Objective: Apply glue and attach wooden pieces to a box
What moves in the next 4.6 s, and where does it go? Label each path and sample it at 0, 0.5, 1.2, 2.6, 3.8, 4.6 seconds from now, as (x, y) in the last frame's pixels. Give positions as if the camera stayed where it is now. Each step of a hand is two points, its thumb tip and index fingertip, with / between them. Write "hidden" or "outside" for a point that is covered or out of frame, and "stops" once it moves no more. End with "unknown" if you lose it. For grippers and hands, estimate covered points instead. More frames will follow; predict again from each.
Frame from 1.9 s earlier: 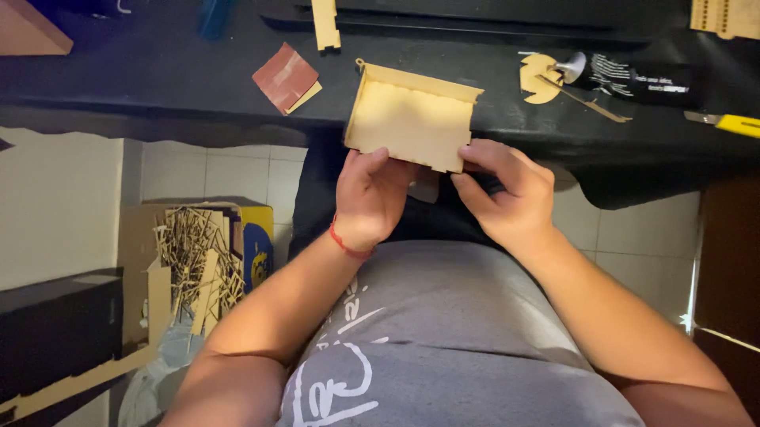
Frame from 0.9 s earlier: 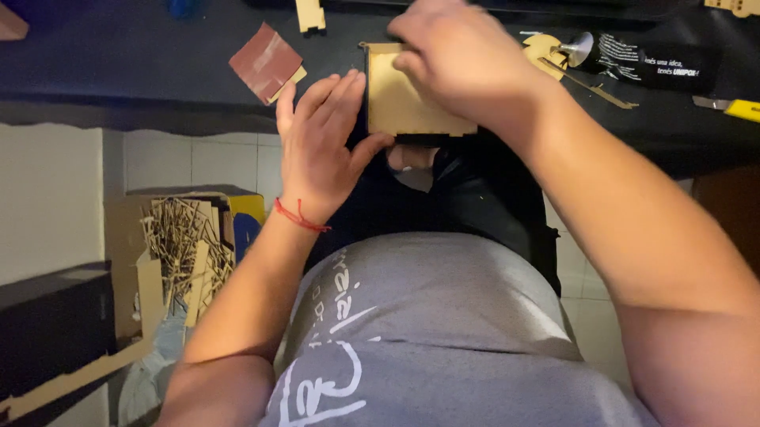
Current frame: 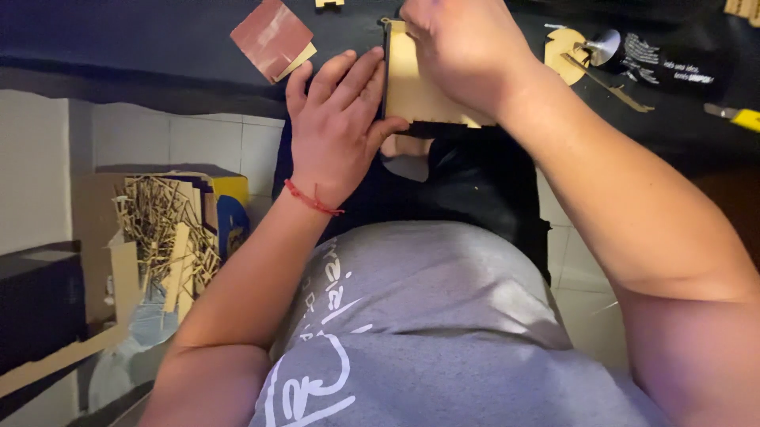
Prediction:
partly assembled wooden box: (430, 81) (421, 77) (454, 46) stops
thin wooden applicator stick: (607, 85) (607, 85) hidden (587, 87) (620, 85) (653, 76)
left hand: (411, 114)/(384, 66) (395, 114)/(376, 57) (383, 130)/(374, 82) (519, 151)/(544, 95) (512, 151)/(533, 104) outside/(263, 24)
right hand: (437, 44)/(444, 41) (420, 20)/(425, 29) (490, 79)/(502, 79) (612, 98)/(606, 95) (636, 92)/(617, 89) (649, 86)/(651, 89)

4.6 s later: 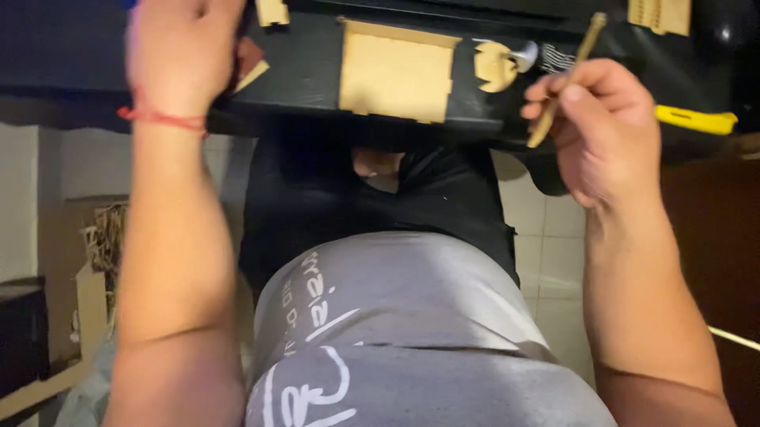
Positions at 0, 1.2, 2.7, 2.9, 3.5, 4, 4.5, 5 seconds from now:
long notched wooden strip: (271, 9) (436, 41) (476, 71) (476, 72) (477, 71) (478, 75) stops
thin wooden applicator stick: (568, 81) (551, 93) (537, 119) (527, 125) (525, 135) (554, 112) (544, 97) (534, 114)
left hand: outside/(218, 47) (395, 117)/(387, 125) (432, 128)/(418, 138) (435, 127)/(417, 138) (439, 126)/(421, 137) (439, 129)/(426, 137) (435, 128)/(422, 135) (441, 131)/(427, 137)
right hand: (560, 88)/(562, 90) (537, 108)/(544, 114) (552, 115)/(548, 135) (544, 125)/(541, 139) (555, 130)/(551, 140) (577, 115)/(583, 130) (581, 98)/(565, 107) (564, 119)/(557, 125)

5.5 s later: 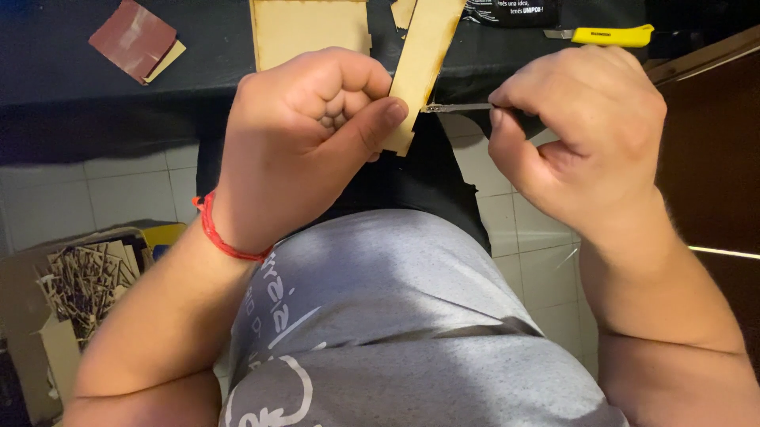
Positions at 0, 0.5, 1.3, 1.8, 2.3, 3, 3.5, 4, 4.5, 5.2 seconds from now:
long notched wooden strip: (426, 47) (429, 49) (431, 50) (435, 50) (438, 46) (437, 56) (440, 58) (443, 65) (449, 67) (446, 78)
thin wooden applicator stick: (477, 107) (502, 76) (483, 98) (489, 94) (527, 50) (545, 12) (538, 21) (535, 31) (552, 18) (553, 1)
left hand: (400, 100)/(383, 116) (401, 105)/(389, 117) (406, 102)/(393, 116) (406, 106)/(398, 121) (403, 114)/(398, 133) (402, 124)/(395, 142) (401, 127)/(391, 145) (402, 130)/(393, 148) (408, 131)/(403, 149) (407, 136)/(402, 158)
right hand: (505, 98)/(503, 112) (525, 70)/(525, 95) (511, 87)/(504, 106) (514, 88)/(508, 100) (559, 52)/(547, 69) (576, 19)/(563, 39) (574, 23)/(558, 41) (563, 36)/(556, 62) (585, 22)/(559, 59) (576, 11)/(543, 27)

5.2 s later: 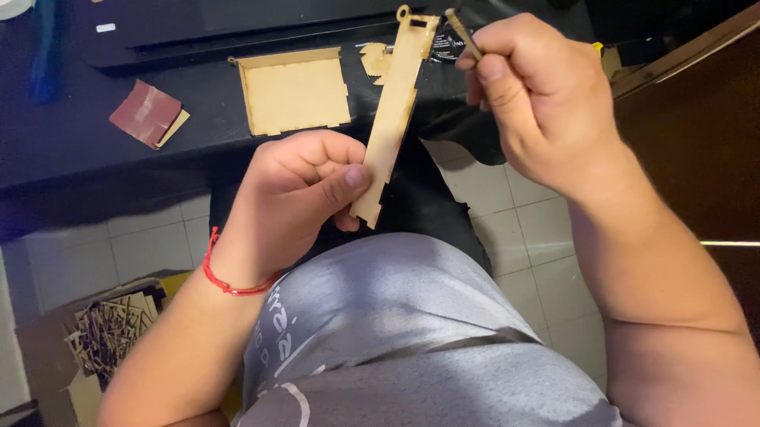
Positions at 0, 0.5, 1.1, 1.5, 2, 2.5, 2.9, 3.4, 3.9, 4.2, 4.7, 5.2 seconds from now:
long notched wooden strip: (395, 117) (392, 120) (388, 119) (383, 102) (391, 104) (372, 87) (380, 92) (379, 102) (377, 90) (376, 94) (378, 95) (385, 96)
thin wooden applicator stick: (471, 47) (447, 83) (439, 89) (458, 70) (460, 70) (441, 144) (424, 154) (427, 163) (449, 164) (450, 123) (450, 67) (455, 63)
left hand: (368, 168)/(370, 187) (367, 172)/(368, 187) (363, 177)/(369, 183) (367, 165)/(361, 176) (375, 165)/(368, 182) (364, 135)/(360, 145) (365, 135)/(368, 156) (360, 144)/(373, 164) (362, 139)/(354, 155) (361, 141)/(348, 164) (361, 144)/(347, 167) (365, 146)/(355, 167)
right hand: (488, 54)/(470, 67) (462, 88)/(453, 99) (455, 95)/(447, 102) (475, 78)/(463, 84) (480, 72)/(475, 72) (454, 146)/(445, 157) (432, 148)/(426, 165) (435, 161)/(432, 175) (438, 173)/(435, 175) (458, 128)/(456, 133) (478, 68)/(459, 73) (489, 62)/(465, 66)

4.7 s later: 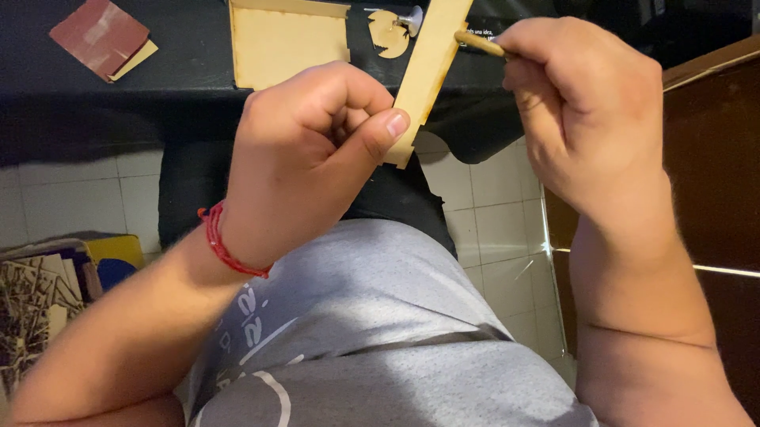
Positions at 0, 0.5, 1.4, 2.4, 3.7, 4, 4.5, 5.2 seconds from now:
long notched wooden strip: (429, 62) (435, 64) (430, 70) (436, 69) (431, 74) (429, 75) (441, 77) (433, 74)
thin wooden applicator stick: (494, 49) (499, 46) (444, 144) (449, 156) (448, 152) (441, 159) (439, 158) (463, 147)
left hand: (397, 112)/(379, 136) (400, 115)/(386, 137) (403, 101)/(390, 125) (410, 97)/(395, 116) (408, 98)/(397, 116) (407, 101)/(391, 121) (414, 107)/(400, 125) (407, 98)/(397, 114)
right hand: (523, 55)/(503, 56) (534, 51)/(509, 51) (470, 138)/(449, 141) (468, 152)/(461, 165) (467, 143)/(458, 157) (456, 154)/(450, 167) (451, 160)/(435, 186) (466, 150)/(456, 168)

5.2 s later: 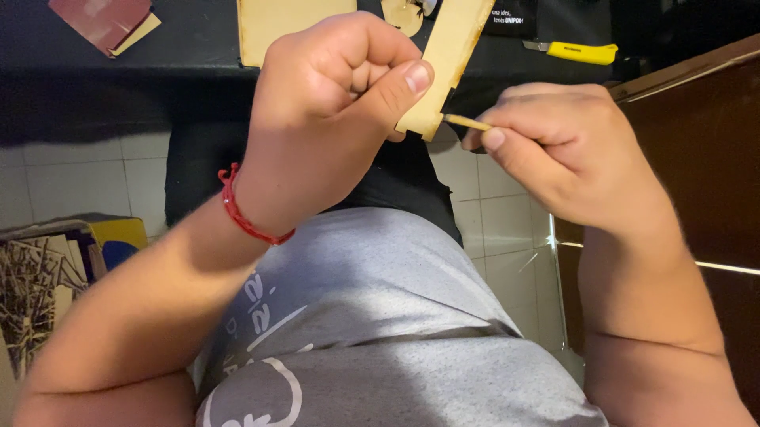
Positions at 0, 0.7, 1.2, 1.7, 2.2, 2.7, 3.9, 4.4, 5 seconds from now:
long notched wooden strip: (452, 42) (441, 32) (442, 32) (455, 40) (448, 27) (443, 57) (441, 56) (440, 67) (438, 76)
thin wooden applicator stick: (480, 126) (458, 132) (470, 129) (460, 132) (574, 42) outside (546, 16) (520, 13) (522, 59)
left hand: (423, 68)/(411, 86) (419, 63)/(406, 80) (413, 67)/(421, 87) (422, 85)/(428, 111) (401, 104)/(392, 118) (396, 120)/(403, 134) (394, 121)/(399, 136) (398, 126)/(401, 150) (388, 137)/(382, 156)
right hand: (482, 128)/(471, 148) (466, 129)/(448, 132) (473, 125)/(453, 95) (464, 128)/(445, 110) (560, 49)/(558, 27) outside (536, 19)/(509, 10) (521, 23)/(493, 19) (524, 57)/(507, 56)

